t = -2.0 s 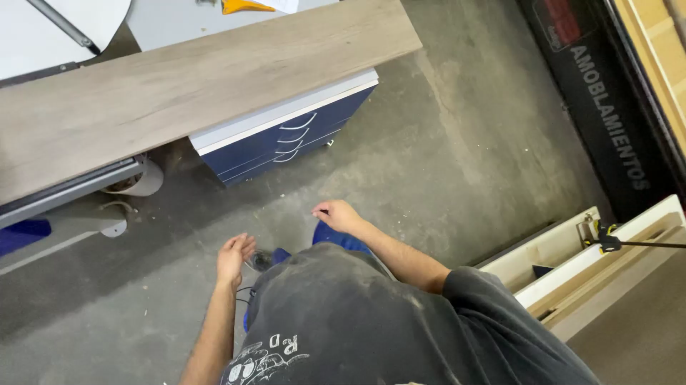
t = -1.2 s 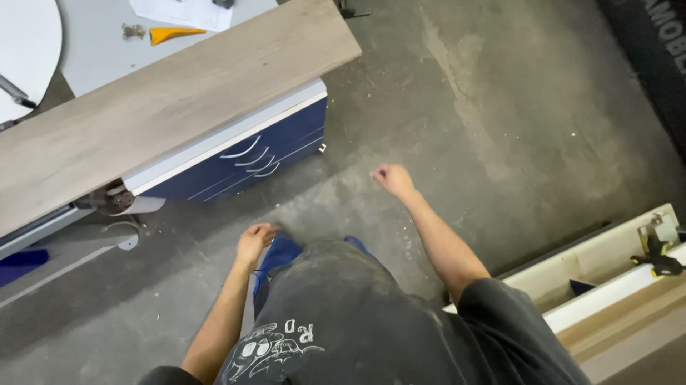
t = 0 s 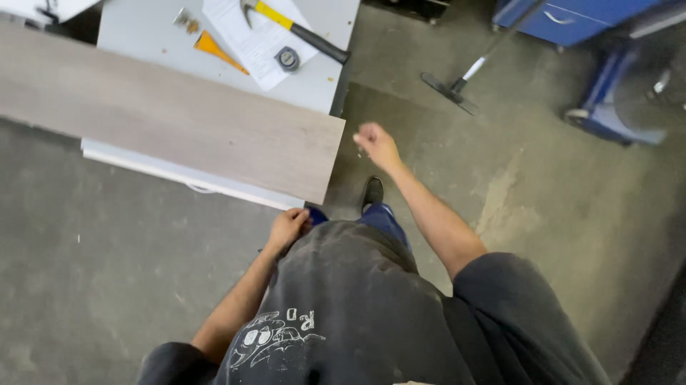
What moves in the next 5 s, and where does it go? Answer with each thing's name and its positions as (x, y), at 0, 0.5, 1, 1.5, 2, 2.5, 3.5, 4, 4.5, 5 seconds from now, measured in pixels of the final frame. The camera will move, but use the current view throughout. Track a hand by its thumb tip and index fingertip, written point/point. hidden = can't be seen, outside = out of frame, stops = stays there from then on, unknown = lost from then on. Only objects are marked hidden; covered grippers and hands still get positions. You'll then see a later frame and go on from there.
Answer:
long grey wood-grain board: (134, 107) (193, 126) (208, 128) (172, 121) (167, 121) (167, 121) (174, 111) (177, 109) (159, 100) (159, 100)
yellow plastic scraper: (217, 50) (217, 50) (217, 50) (217, 50) (217, 50) (226, 50) (253, 66) (234, 86) (212, 131) (211, 217)
left hand: (310, 213)/(312, 216) (310, 197)/(311, 204) (299, 187)/(299, 195) (286, 205)/(289, 210) (238, 254)/(245, 256) (253, 209)/(263, 213) (232, 173)/(228, 170) (227, 170)/(224, 165) (234, 198)/(231, 193) (224, 236)/(231, 229)
right hand: (354, 138)/(359, 131) (327, 126)/(339, 119) (304, 157)/(311, 159) (301, 145)/(308, 146) (252, 54)/(255, 49) (239, 52)/(239, 46) (262, 66)/(251, 68) (243, 85)/(232, 91) (221, 132)/(209, 134) (225, 216)/(205, 213)

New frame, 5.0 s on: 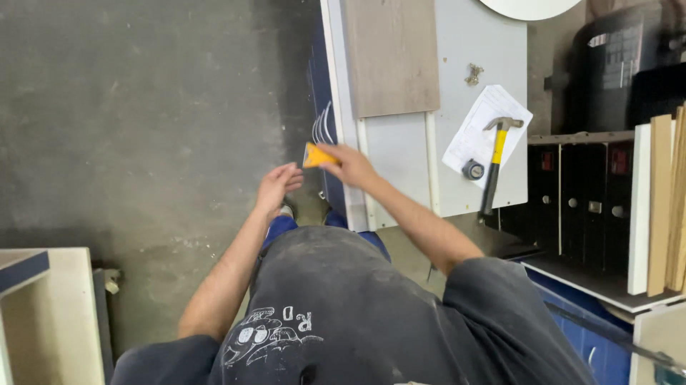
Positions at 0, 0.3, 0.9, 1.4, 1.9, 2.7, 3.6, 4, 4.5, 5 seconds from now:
long grey wood-grain board: (391, 53) (391, 53) (391, 23) outside outside stops
yellow plastic scraper: (320, 157) (298, 175) (246, 142) (272, 47) outside outside outside outside outside outside
left hand: (293, 166)/(295, 164) (287, 169)/(290, 174) (224, 137)/(230, 146) (253, 35)/(254, 46) outside outside outside outside outside outside
right hand: (322, 166)/(318, 146) (294, 189)/(295, 164) (405, 107)/(417, 83) (406, 82)/(427, 62) (292, 26)/(296, 27) outside outside outside outside outside

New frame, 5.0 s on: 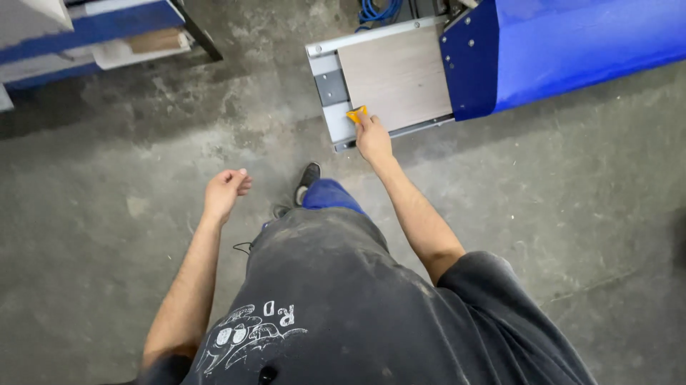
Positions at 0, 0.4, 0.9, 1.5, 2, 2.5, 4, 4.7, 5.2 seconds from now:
long grey wood-grain board: (397, 80) (397, 80) (397, 80) (397, 80) (397, 80) (372, 106) (358, 103) (351, 102) (332, 102)
yellow plastic scraper: (359, 117) (338, 86) (317, 71) (294, 65) (311, 57) (334, 50) (357, 38) (369, 32) (366, 40)
left hand: (244, 172)/(247, 177) (233, 133)/(234, 141) (225, 81)/(224, 90) (211, 52)/(208, 62) (262, 58)/(266, 58) (269, 70)/(274, 73) (249, 73)/(252, 75) stops
right hand: (358, 124)/(359, 113) (337, 95)/(340, 84) (311, 78)/(318, 70) (286, 66)/(296, 64) (301, 55)/(312, 58) (329, 45)/(338, 51) (354, 35)/(363, 41) (365, 29)/(373, 35) (362, 36)/(370, 43)

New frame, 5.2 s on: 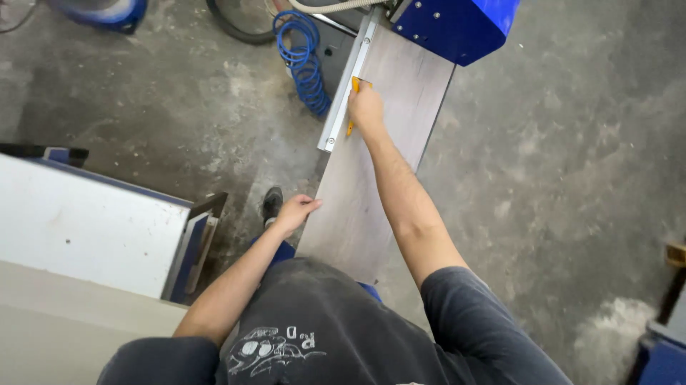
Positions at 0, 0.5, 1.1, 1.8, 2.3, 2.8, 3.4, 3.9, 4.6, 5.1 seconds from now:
long grey wood-grain board: (370, 150) (374, 178) (380, 187) (379, 197) (378, 206) (374, 211) (370, 221) (369, 232) (362, 245) (358, 252)
yellow plastic scraper: (355, 90) (355, 98) (381, 85) (382, 73) (383, 67) (388, 64) stops
left hand: (321, 201)/(313, 201) (309, 246)/(306, 246) (295, 280)/(294, 281) (291, 299)/(293, 306) (290, 306)/(290, 306) (299, 274)/(297, 278) (300, 272)/(298, 275) (310, 264)/(305, 270) (341, 191)/(333, 203) (344, 188)/(334, 194)
right hand: (352, 91)/(358, 87) (354, 93)/(357, 88) (386, 74)/(384, 80) (386, 61)/(387, 64) (385, 55)/(389, 57) (383, 58)/(390, 59) (387, 57)/(393, 56) (386, 55)/(393, 51) (388, 51)/(392, 54) (384, 59)/(393, 58)

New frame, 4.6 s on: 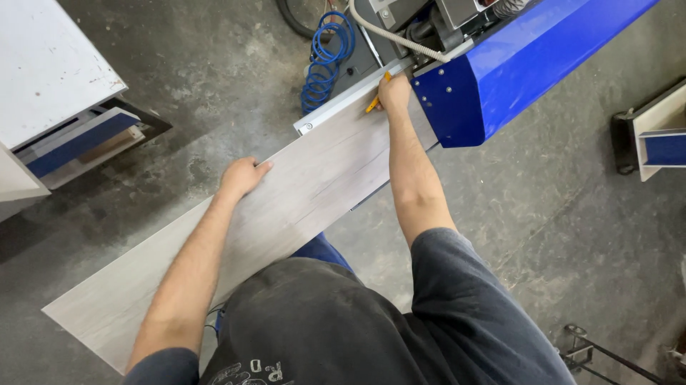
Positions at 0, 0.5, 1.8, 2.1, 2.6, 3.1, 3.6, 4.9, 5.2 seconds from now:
long grey wood-grain board: (257, 225) (248, 227) (239, 238) (236, 240) (235, 239) (234, 240) (231, 243) (225, 248) (225, 247)

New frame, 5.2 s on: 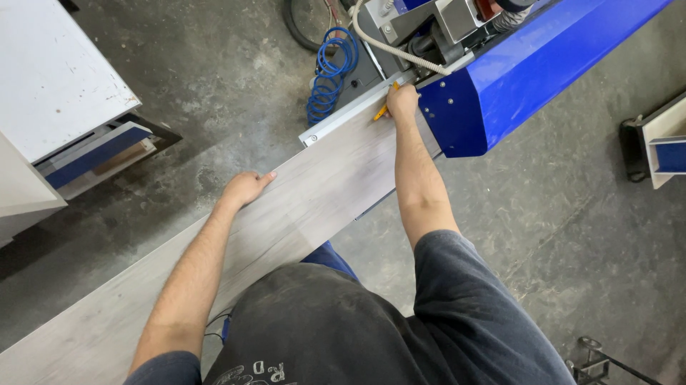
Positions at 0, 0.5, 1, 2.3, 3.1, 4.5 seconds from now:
long grey wood-grain board: (230, 257) (229, 257) (224, 260) (218, 266) (208, 274) (347, 291)
yellow plastic scraper: (389, 99) (388, 98) (389, 97) (383, 102) (382, 107) (430, 324)
left hand: (276, 172)/(260, 185) (277, 174)/(260, 185) (268, 177)/(250, 188) (233, 199)/(217, 217) (179, 239)/(167, 254) (179, 338)/(161, 350)
right hand: (384, 91)/(392, 95) (384, 90)/(393, 96) (385, 89)/(393, 94) (380, 92)/(387, 98) (378, 95)/(385, 101) (425, 309)/(424, 320)

